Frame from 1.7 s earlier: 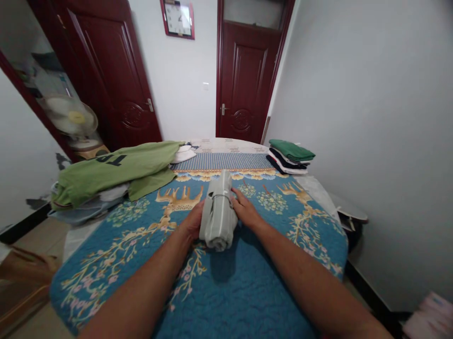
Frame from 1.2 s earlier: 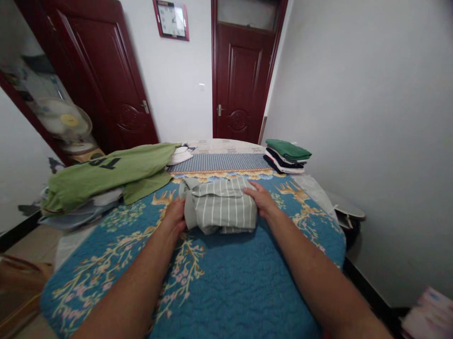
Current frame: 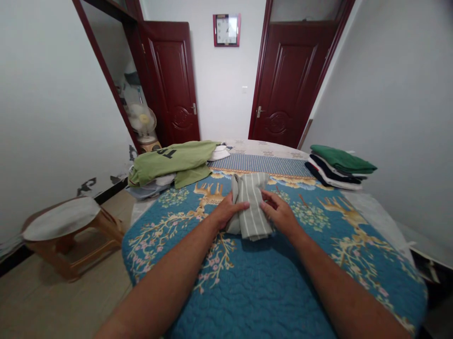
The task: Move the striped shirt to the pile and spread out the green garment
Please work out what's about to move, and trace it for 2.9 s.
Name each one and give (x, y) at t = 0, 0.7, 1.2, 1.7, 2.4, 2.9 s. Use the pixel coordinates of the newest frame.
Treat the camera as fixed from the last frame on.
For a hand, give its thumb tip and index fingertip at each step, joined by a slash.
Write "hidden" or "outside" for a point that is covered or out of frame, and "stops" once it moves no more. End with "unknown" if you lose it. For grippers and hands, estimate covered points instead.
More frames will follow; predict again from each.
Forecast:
left hand: (250, 207)/(246, 192) (251, 201)/(247, 192) (237, 187)/(236, 186) (234, 187)/(234, 184) (220, 179)/(218, 178) (246, 202)/(244, 195)
right hand: (261, 204)/(260, 193) (266, 199)/(262, 196) (274, 196)/(275, 195) (268, 204)/(269, 205) (302, 188)/(302, 184) (266, 209)/(257, 203)

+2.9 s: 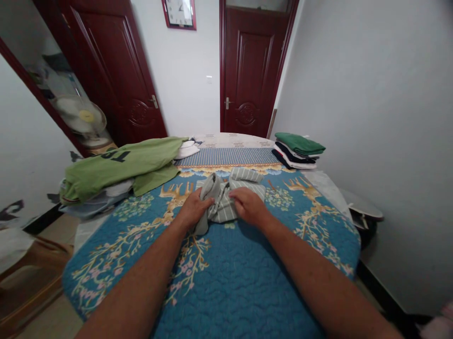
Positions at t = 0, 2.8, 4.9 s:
grey-green striped shirt: (226, 198) (224, 188) (237, 200)
left hand: (216, 199)/(214, 192) (161, 174)/(164, 171) (168, 194)/(166, 187)
right hand: (237, 202)/(227, 198) (290, 166)/(287, 170) (300, 179)/(300, 185)

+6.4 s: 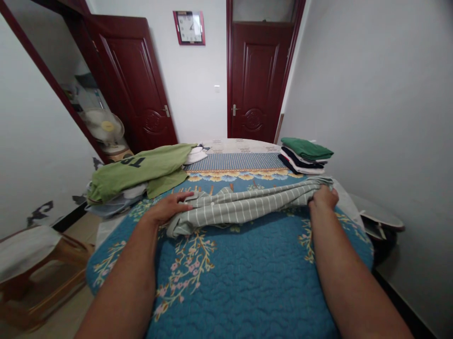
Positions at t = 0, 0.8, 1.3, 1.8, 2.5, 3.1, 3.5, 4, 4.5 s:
grey-green striped shirt: (244, 206) (239, 204) (199, 229) (216, 219) (149, 144) (128, 161) (137, 166) stops
left hand: (193, 208)/(196, 194) (192, 198)/(194, 193) unknown
right hand: (321, 186)/(324, 185) (300, 182)/(303, 181) (276, 192)/(272, 194) (260, 194)/(262, 197) (259, 195)/(261, 199) (260, 196)/(261, 200) (261, 196)/(262, 200) (260, 194)/(261, 200) (261, 191)/(260, 195)

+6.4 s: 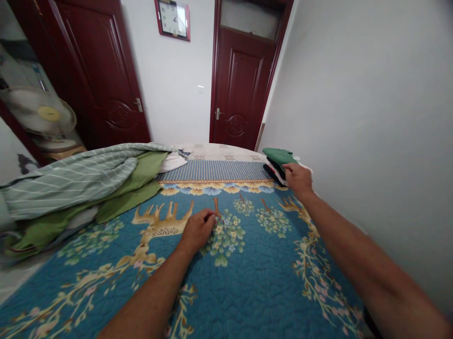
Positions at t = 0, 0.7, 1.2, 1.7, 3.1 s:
dark green garment: (279, 157) (248, 210) (246, 212) (249, 215) (211, 226)
left hand: (214, 215)/(218, 218) (222, 225)/(221, 217) (231, 231)/(229, 221) (221, 230)/(216, 216) (188, 208)/(186, 207)
right hand: (287, 168)/(281, 166) (262, 203)/(257, 200) (247, 214)/(240, 205) (209, 268)/(199, 271) (245, 215)/(245, 201)

